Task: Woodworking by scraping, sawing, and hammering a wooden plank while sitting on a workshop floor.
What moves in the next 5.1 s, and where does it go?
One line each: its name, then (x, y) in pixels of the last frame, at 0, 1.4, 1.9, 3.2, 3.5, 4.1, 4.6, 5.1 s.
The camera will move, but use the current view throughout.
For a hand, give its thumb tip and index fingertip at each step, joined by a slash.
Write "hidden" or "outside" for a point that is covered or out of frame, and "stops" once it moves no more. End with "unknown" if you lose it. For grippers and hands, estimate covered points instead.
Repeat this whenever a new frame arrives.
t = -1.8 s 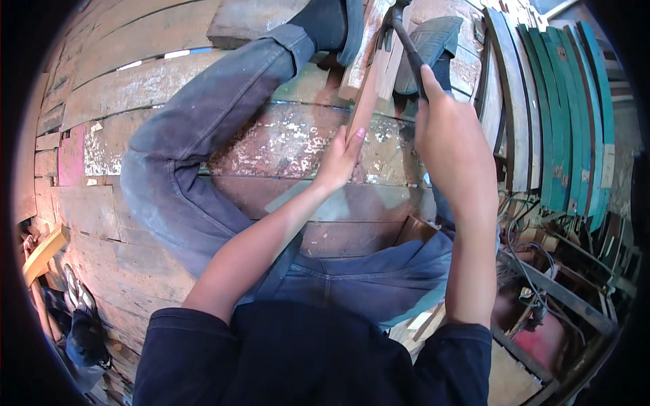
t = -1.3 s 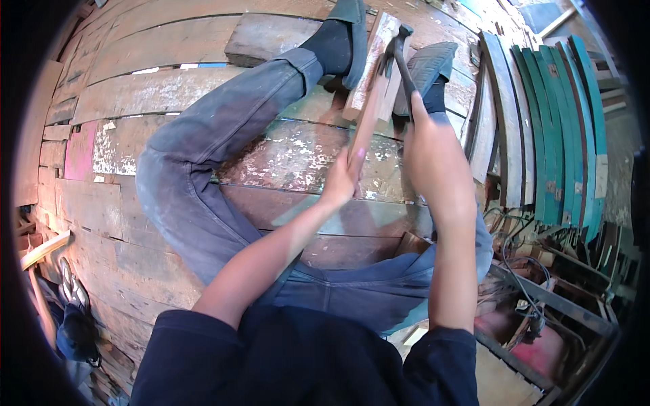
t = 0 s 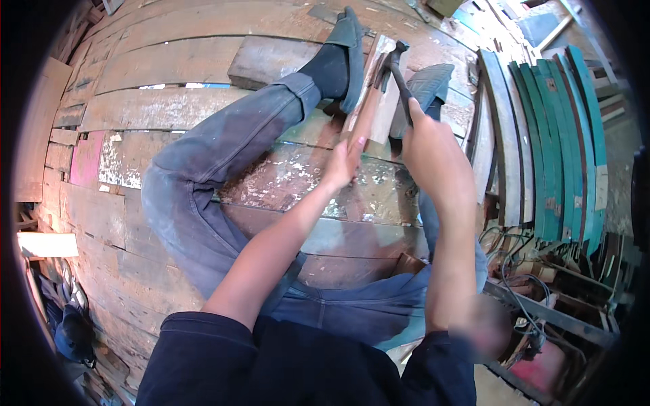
claw hammer with dark handle: (406, 97) (391, 139) (387, 141) (394, 169) (401, 129) (392, 162) (381, 169) (391, 121)
long narrow wooden scraper stick: (366, 120) (358, 121) (362, 123) (359, 173) (366, 137) (352, 160) (346, 173) (357, 121)
left hand: (362, 138)/(359, 153) (350, 149)/(355, 156) (358, 148)/(357, 158) (351, 196)/(350, 211) (363, 154)/(362, 172) (345, 185)/(345, 201) (340, 201)/(337, 215) (352, 144)/(350, 164)
right hand: (418, 131)/(419, 112) (380, 166)/(378, 139) (380, 149)/(379, 148) (387, 178)/(395, 181) (395, 133)/(403, 139) (387, 171)/(394, 173) (377, 186)/(387, 183) (386, 127)/(395, 129)

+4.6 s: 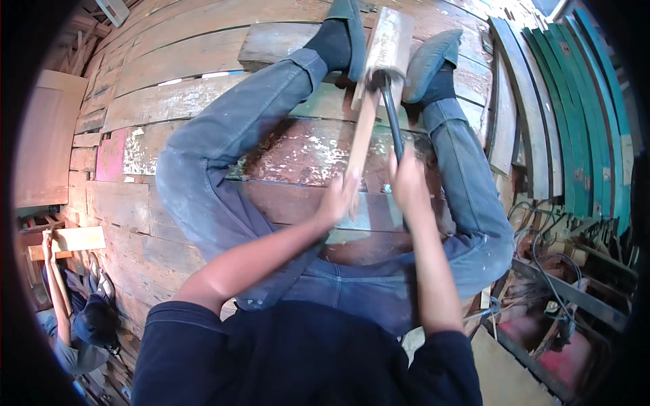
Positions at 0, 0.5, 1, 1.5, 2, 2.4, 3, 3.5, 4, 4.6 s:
claw hammer with dark handle: (396, 137) (401, 88) (401, 109) (393, 168) (399, 103) (399, 136) (402, 154) (402, 107) (404, 94) (399, 109)
long narrow wooden scraper stick: (362, 144) (368, 92) (367, 109) (356, 153) (366, 102) (362, 123) (367, 136) (364, 110) (371, 92) (365, 109)
left hand: (356, 172)/(355, 187) (365, 115)/(366, 135) (362, 133)/(363, 150) (343, 186)/(345, 199) (362, 124)/(361, 141) (353, 150)/(353, 164) (357, 166)/(360, 179) (360, 130)/(360, 146) (366, 113)/(367, 132) (358, 134)/(359, 153)
right hand: (392, 154)/(404, 152) (396, 94)/(407, 96) (397, 117)/(408, 116) (388, 183)/(401, 175) (393, 109)/(404, 114) (394, 148)/(406, 142) (393, 166)/(403, 164) (398, 117)/(409, 120) (399, 107)/(411, 108) (396, 125)/(408, 125)

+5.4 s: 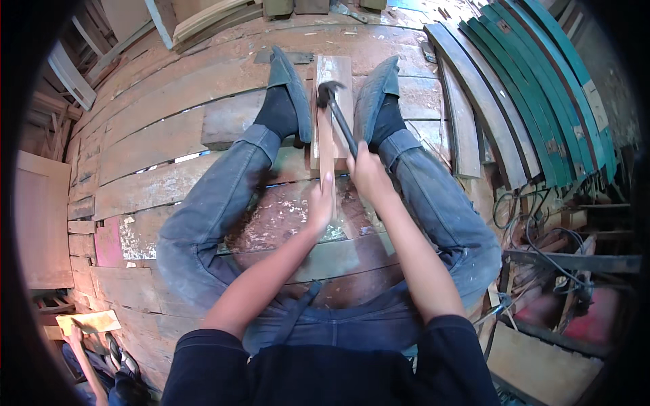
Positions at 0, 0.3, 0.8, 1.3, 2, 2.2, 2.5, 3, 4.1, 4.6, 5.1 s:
claw hammer with dark handle: (351, 143) (346, 149) (344, 124) (349, 179) (361, 182) (423, 150) (487, 157) (473, 162) (466, 156) stops
long narrow wooden scraper stick: (326, 152) (318, 162) (317, 137) (319, 187) (318, 198) (322, 192) (322, 188) (334, 189) (328, 202) (330, 192) (324, 185)
left hand: (326, 174)/(335, 192) (318, 184)/(324, 204) (319, 157)/(326, 175) (319, 216)/(325, 235) (313, 224)/(326, 242) (318, 227)/(321, 245) (308, 225)/(305, 245) (335, 226)/(333, 243) (321, 242)/(336, 255) (322, 232)/(338, 243) (314, 215)/(328, 230)
right hand: (350, 155)/(360, 153) (344, 160)/(354, 158) (343, 135)/(354, 135) (352, 196)/(362, 190) (355, 195)/(360, 195) (417, 148)/(413, 162) (483, 158)/(491, 154) (472, 169)/(478, 162) (327, 209)/(321, 216) (329, 191)/(322, 205) (337, 159)/(326, 176)

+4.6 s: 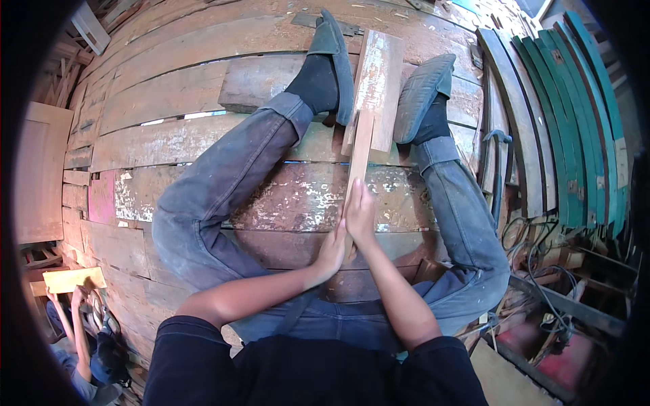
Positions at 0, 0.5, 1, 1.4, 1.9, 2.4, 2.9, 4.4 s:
long narrow wooden scraper stick: (357, 181) (353, 173) (351, 169) (353, 163) (373, 138) (368, 126) (364, 134) (357, 145)
short plank with worn white paint: (376, 91) (377, 93) (381, 82) stops
left hand: (340, 222)/(353, 235) (337, 203)/(348, 221) (335, 203)/(344, 221) (336, 198)/(348, 211) (354, 173)/(368, 191) (356, 156)/(374, 177) (350, 165)/(362, 185) (344, 180)/(352, 191)
right hand: (358, 181)/(347, 194) (373, 148)/(357, 162) (375, 134)/(365, 148) (375, 141)/(362, 139) (368, 134)/(387, 115) (360, 119)/(379, 103) (354, 129)/(377, 113) (347, 145)/(370, 112)

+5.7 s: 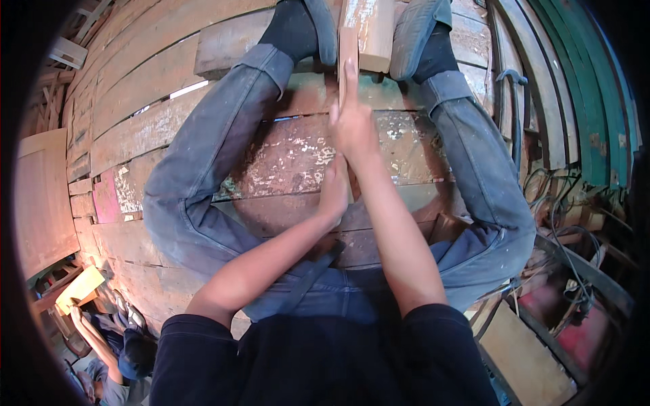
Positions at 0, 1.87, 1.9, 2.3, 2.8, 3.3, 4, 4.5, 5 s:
long narrow wooden scraper stick: (346, 107) (353, 89) (352, 94) (354, 84) (353, 85) (357, 90) (361, 102) (367, 96) (357, 94)
left hand: (337, 150)/(351, 161) (345, 129)/(362, 153) (344, 135)/(361, 158) (350, 121)/(370, 134) (348, 124)/(367, 145) (348, 127)/(367, 146) (351, 146)/(363, 159) (359, 138)/(366, 142) (346, 126)/(363, 137)
right hand: (338, 103)/(357, 62) (346, 88)/(361, 44) (345, 94)/(361, 50) (349, 77)/(363, 36) (348, 81)/(363, 39) (350, 83)/(363, 39) (349, 100)/(371, 63) (359, 86)/(376, 46) (348, 84)/(367, 43)

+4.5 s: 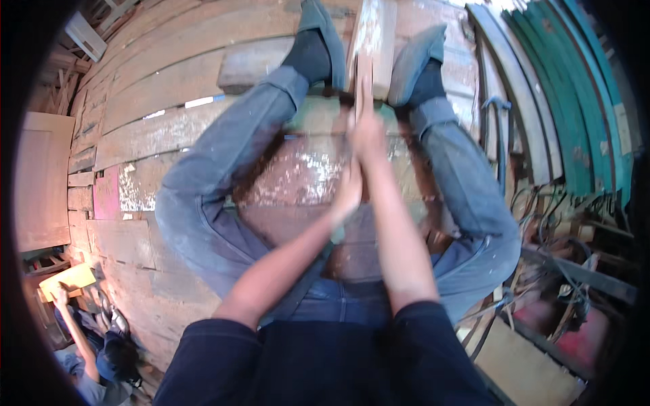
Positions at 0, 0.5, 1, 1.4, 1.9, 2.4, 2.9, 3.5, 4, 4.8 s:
long narrow wooden scraper stick: (361, 122) (353, 120) (351, 113) (339, 132) (355, 120) (353, 114) (311, 83) (223, 84) stops
short plank with worn white paint: (374, 45) (374, 45) (374, 45) (374, 45) (374, 45) (374, 45) (374, 45) (362, 27) (373, 16) (363, 20)
left hand: (353, 159)/(359, 164) (343, 147)/(357, 158) (343, 137)/(357, 160) (331, 164)/(345, 180) (346, 144)/(357, 165) (343, 146)/(352, 161) (299, 130)/(324, 147) (229, 120)/(261, 121) stops
right hand: (354, 113)/(369, 79) (345, 111)/(362, 76) (345, 102)/(364, 69) (331, 125)/(351, 88) (348, 113)/(366, 79) (346, 111)/(367, 78) (371, 102)/(380, 88) (381, 45)/(370, 57) (382, 23)/(397, 27) (368, 61)/(382, 54)

